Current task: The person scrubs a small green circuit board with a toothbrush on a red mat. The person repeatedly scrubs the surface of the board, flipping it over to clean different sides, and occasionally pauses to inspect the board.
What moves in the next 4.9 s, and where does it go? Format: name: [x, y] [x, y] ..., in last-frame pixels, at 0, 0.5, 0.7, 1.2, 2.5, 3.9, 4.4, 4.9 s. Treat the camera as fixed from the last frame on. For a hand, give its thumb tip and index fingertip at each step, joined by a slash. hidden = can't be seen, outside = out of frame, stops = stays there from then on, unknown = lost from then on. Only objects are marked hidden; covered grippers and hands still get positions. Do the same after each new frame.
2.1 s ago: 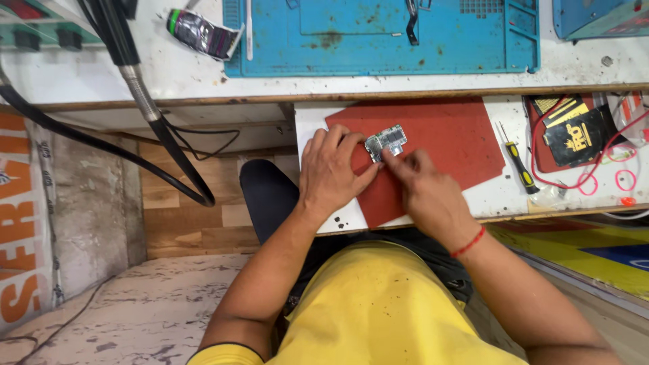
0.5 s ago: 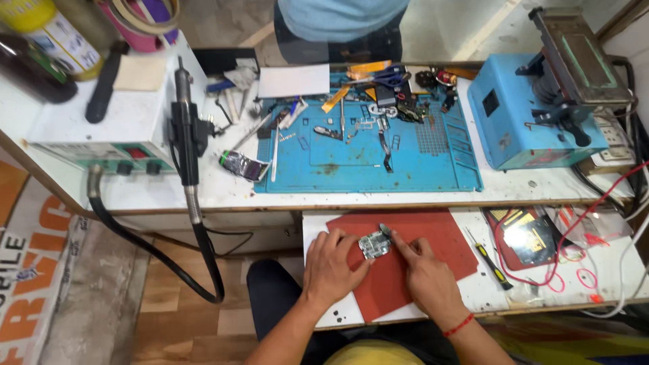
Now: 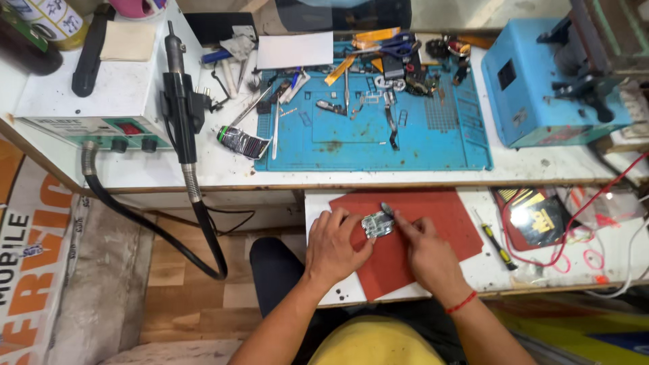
purple toothbrush: [391, 213] [385, 221] [380, 229] [382, 219] [383, 233] [376, 239] [377, 234] [383, 229]

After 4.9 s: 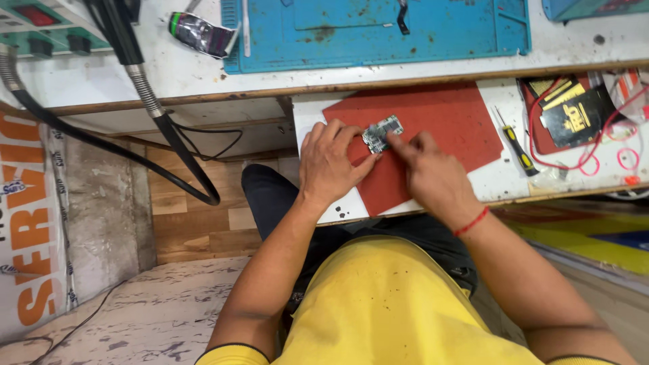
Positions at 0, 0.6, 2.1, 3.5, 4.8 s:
purple toothbrush: [387, 136] [402, 122] [404, 121] [396, 130] [396, 128]
left hand: [377, 158]/[362, 135] [377, 156]/[361, 131] outside [375, 146]/[358, 121] [378, 155]/[363, 129]

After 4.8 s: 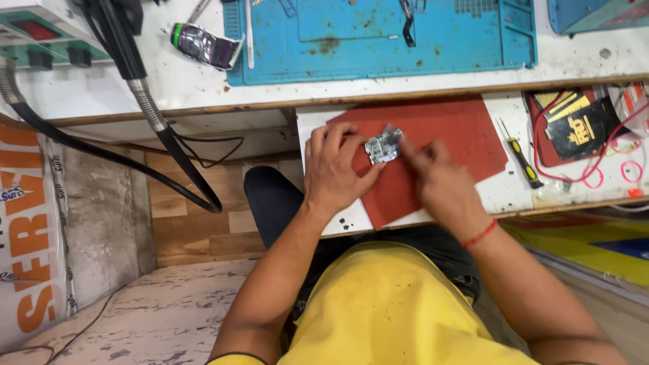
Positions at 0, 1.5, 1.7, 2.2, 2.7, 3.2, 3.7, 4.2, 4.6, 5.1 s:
purple toothbrush: [398, 140] [405, 132] [405, 133] [394, 146] [392, 161] [381, 161] [389, 143] [407, 137] [408, 148] [388, 186]
left hand: [379, 168]/[364, 141] [382, 172]/[365, 148] [383, 169]/[366, 147] [378, 175]/[362, 152] [379, 176]/[365, 148] [383, 173]/[370, 143] [385, 173]/[368, 141] [386, 171]/[376, 144] [388, 172]/[375, 144] [391, 191]/[398, 181]
right hand: [424, 169]/[402, 139] [423, 168]/[405, 140] [431, 173]/[406, 143] [419, 178]/[401, 144] [430, 163]/[393, 144] [438, 157]/[395, 148] [427, 160]/[385, 146] [435, 171]/[409, 140] [424, 181]/[405, 148] [409, 206]/[404, 181]

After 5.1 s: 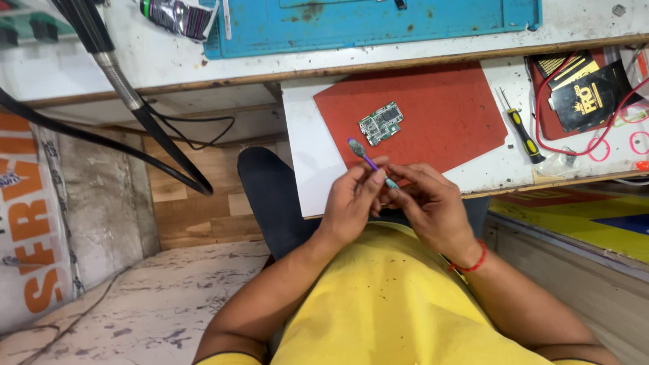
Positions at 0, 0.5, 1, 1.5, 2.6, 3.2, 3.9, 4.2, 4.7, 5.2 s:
small green circuit board: [381, 124] [381, 124] [381, 124] [381, 135] [333, 159] [345, 140] [395, 119] stops
purple toothbrush: [377, 169] [379, 183] [388, 192] [403, 127] [368, 168] [406, 156] [400, 123] [392, 134] [391, 143] [402, 126]
left hand: [380, 174]/[389, 164] [373, 163]/[369, 143] [367, 149]/[380, 150] [381, 155]/[367, 128] unknown
right hand: [399, 189]/[394, 164] [400, 212]/[388, 186] [403, 207]/[385, 186] [422, 175]/[407, 142] [399, 186]/[378, 161] [420, 177]/[408, 152] [426, 160]/[409, 127] [420, 164]/[404, 131] [420, 169]/[402, 138] [427, 163]/[409, 128]

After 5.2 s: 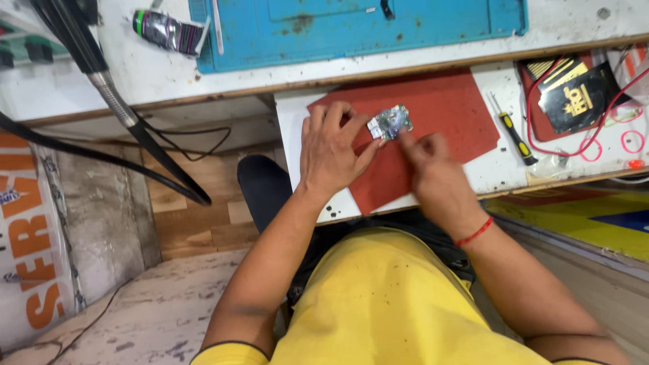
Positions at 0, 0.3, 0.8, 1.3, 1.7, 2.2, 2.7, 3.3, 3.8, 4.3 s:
small green circuit board: [389, 123] [391, 123] [388, 129] [393, 119] [394, 129] [395, 126] [388, 129] [397, 149] [370, 115] [380, 110]
purple toothbrush: [399, 129] [414, 110] [403, 125] [386, 119] [398, 150] [388, 134] [431, 114] [456, 106] [445, 106] [445, 106]
left hand: [378, 144]/[368, 119] [378, 144]/[368, 122] [379, 146]/[366, 122] [379, 147]/[367, 122] [381, 148]/[367, 124] [379, 148]/[366, 122] [385, 151]/[367, 121] [388, 171]/[372, 128] [375, 136]/[368, 105] [404, 138]/[362, 96]
right hand: [425, 164]/[405, 130] [431, 163]/[414, 126] [422, 167]/[400, 135] [421, 170]/[398, 134] [423, 177]/[400, 142] [424, 164]/[399, 131] [430, 134]/[426, 107] [453, 126]/[455, 97] [444, 128]/[444, 101] [444, 127]/[445, 101]

